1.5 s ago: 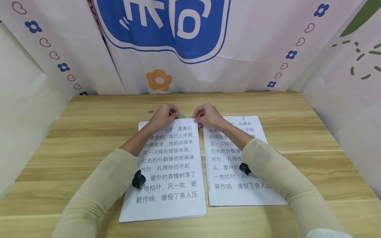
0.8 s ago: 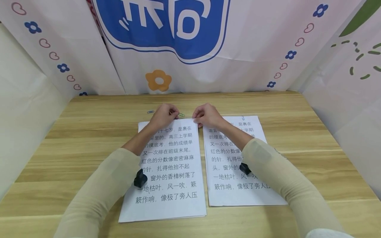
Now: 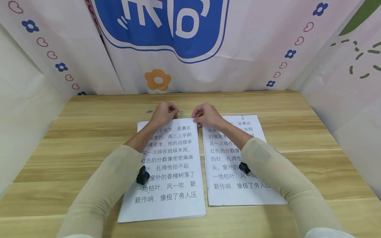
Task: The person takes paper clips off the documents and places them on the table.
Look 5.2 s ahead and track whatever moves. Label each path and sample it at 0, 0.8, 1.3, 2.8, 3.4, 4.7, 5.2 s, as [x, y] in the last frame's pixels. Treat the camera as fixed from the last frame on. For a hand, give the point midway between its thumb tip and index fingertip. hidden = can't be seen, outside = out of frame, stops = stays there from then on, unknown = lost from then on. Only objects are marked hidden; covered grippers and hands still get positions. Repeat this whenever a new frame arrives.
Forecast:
left hand: [173, 112] [171, 110] [171, 109] [172, 109] [171, 108] [178, 110] [188, 113]
right hand: [188, 120] [188, 120] [188, 120] [188, 120] [188, 120] [193, 118] [203, 116]

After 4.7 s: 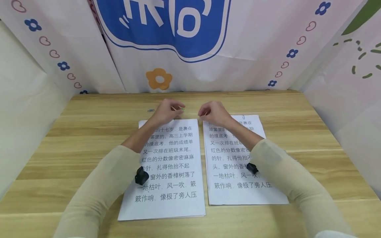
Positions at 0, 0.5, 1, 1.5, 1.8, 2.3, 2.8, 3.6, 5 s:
left hand: [179, 109] [189, 113] [196, 114] [200, 114] stops
right hand: [194, 118] [203, 116] [213, 114] [220, 112] [226, 111] [238, 110] [244, 112] [246, 112] [232, 107]

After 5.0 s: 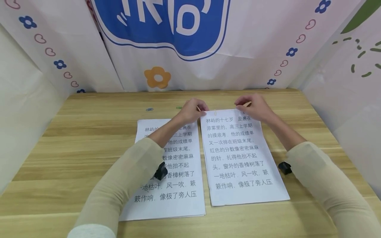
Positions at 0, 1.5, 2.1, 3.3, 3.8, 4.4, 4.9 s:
right hand: [231, 106] [211, 109] [212, 108] [215, 106] [214, 106] [213, 107] [219, 103]

